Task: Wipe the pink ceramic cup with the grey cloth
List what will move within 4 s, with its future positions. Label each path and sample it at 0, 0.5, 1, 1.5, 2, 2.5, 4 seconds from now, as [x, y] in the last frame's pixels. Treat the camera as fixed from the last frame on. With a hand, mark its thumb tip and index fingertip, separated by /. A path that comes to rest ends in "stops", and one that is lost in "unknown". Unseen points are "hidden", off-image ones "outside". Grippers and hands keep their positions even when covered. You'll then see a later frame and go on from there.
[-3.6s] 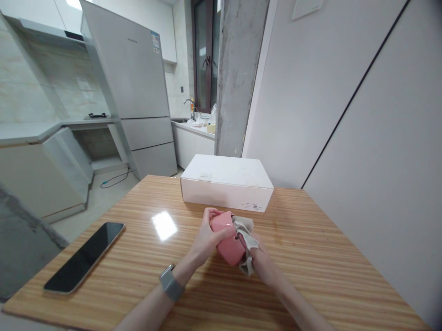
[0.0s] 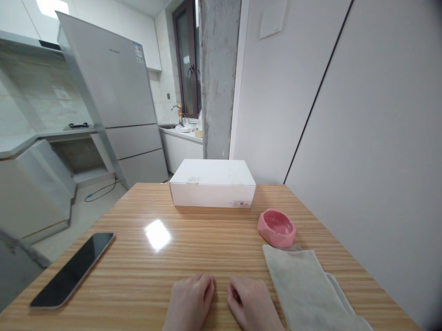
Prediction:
left hand: [207, 278]/[208, 293] [207, 278]/[209, 293] [210, 283]/[207, 297] [209, 280]/[209, 294] [204, 291]/[207, 302] [207, 293]/[209, 304] [264, 255]/[260, 221]
right hand: [234, 287]/[233, 299] [235, 287]/[235, 300] [235, 290]/[234, 299] [235, 288]/[235, 299] [233, 287]/[235, 300] [233, 285]/[234, 299] [238, 295]/[235, 303]

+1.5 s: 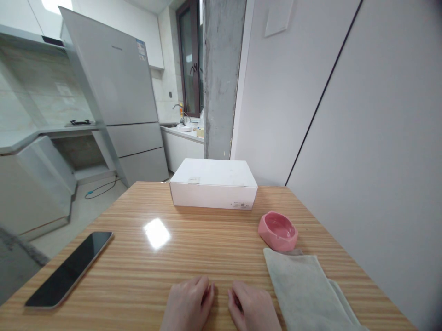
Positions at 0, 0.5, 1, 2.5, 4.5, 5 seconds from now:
grey cloth: [309, 292] [309, 292] [309, 292] [309, 292] [309, 292] [218, 283]
left hand: [207, 283]/[207, 298] [203, 294]/[206, 306] [206, 296]/[208, 308] [265, 260]/[262, 224] [271, 301]/[288, 293] [196, 276]/[200, 270]

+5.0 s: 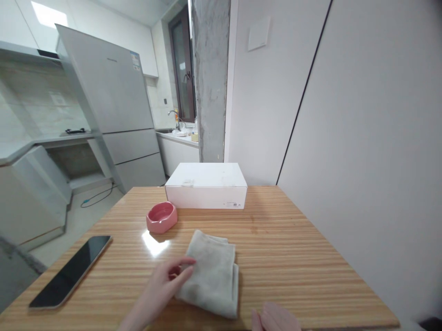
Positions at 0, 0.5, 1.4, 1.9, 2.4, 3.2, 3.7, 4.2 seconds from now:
pink ceramic cup: [162, 217] [162, 217] [162, 217] [162, 217] [162, 217] [162, 217] [165, 214] [206, 214]
grey cloth: [209, 274] [131, 278] [127, 273] stops
left hand: [189, 269]/[194, 264] [108, 286]/[112, 272] [203, 273]/[203, 285] [203, 273]/[204, 284] [203, 273]/[204, 285] [174, 216]/[163, 200] [174, 216]/[163, 206] [211, 223]/[205, 201]

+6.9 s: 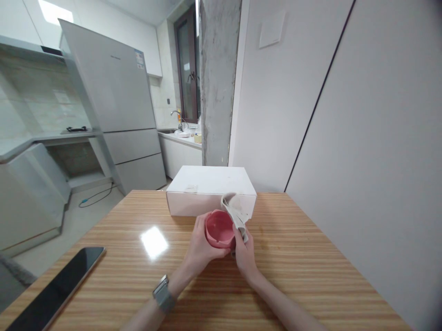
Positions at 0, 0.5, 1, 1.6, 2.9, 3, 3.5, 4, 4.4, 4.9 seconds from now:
pink ceramic cup: [220, 231] [210, 241] [201, 250] [214, 234] [203, 253] [206, 251] [214, 244] [214, 244] [210, 250] [216, 245]
grey cloth: [237, 214] [218, 247] [212, 242] [222, 235] [219, 254] [221, 252] [228, 243] [226, 245] [222, 255] [230, 250]
right hand: [233, 224]/[229, 219] [227, 278]/[219, 252] [214, 272]/[204, 246] [219, 246]/[215, 248] [213, 276]/[205, 264] [213, 276]/[208, 265] [223, 262]/[217, 254] [221, 268]/[215, 253] [219, 279]/[210, 264] [225, 273]/[218, 259]

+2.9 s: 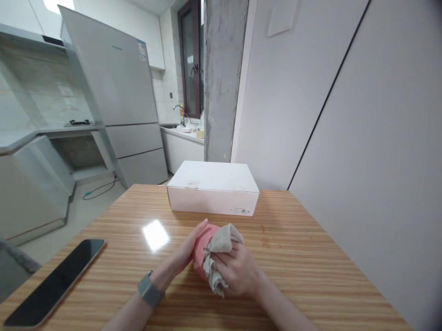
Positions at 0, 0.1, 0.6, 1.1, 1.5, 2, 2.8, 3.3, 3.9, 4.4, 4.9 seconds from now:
pink ceramic cup: [204, 249] [206, 248] [215, 240] [214, 241] [210, 247] [217, 242] [214, 246] [213, 251] [206, 228] [211, 249] [213, 235]
grey cloth: [220, 253] [222, 251] [232, 242] [230, 244] [226, 254] [233, 249] [232, 249] [231, 258] [245, 223] [232, 243] [230, 232]
left hand: [209, 219]/[223, 235] [212, 223]/[222, 233] [211, 225]/[219, 231] [214, 227]/[221, 228] [208, 222]/[226, 233] [214, 228]/[223, 228] [213, 228]/[221, 228] [212, 226]/[228, 234] [194, 213]/[215, 218] [205, 219]/[232, 244] [207, 219]/[215, 216]
right hand: [213, 273]/[205, 261] [213, 273]/[208, 262] [223, 260]/[218, 251] [222, 265]/[215, 250] [219, 276]/[210, 261] [225, 271]/[219, 256] [225, 275]/[217, 257] [222, 278]/[215, 266] [252, 217]/[240, 216] [228, 237]/[220, 220] [234, 226]/[223, 223]

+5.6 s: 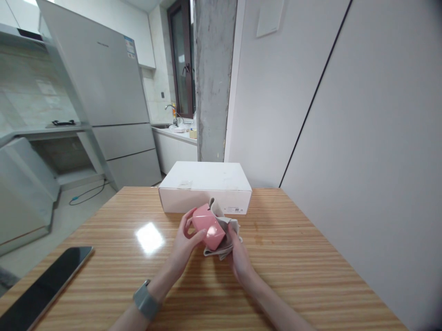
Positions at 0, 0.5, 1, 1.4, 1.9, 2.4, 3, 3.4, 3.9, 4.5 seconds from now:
pink ceramic cup: [209, 227] [209, 230] [215, 231] [217, 232] [214, 234] [217, 232] stops
left hand: [206, 228]/[198, 210] [203, 227]/[202, 212] [220, 244]/[202, 214] [216, 239]/[204, 213] [212, 239]/[204, 215] [208, 229]/[204, 211] [217, 240]/[205, 209] [210, 230]/[205, 211] [225, 249]/[209, 212] [215, 236]/[205, 212]
right hand: [229, 222]/[217, 219] [228, 224]/[218, 220] [232, 222]/[223, 225] [236, 223]/[230, 223] [235, 222]/[227, 220] unknown

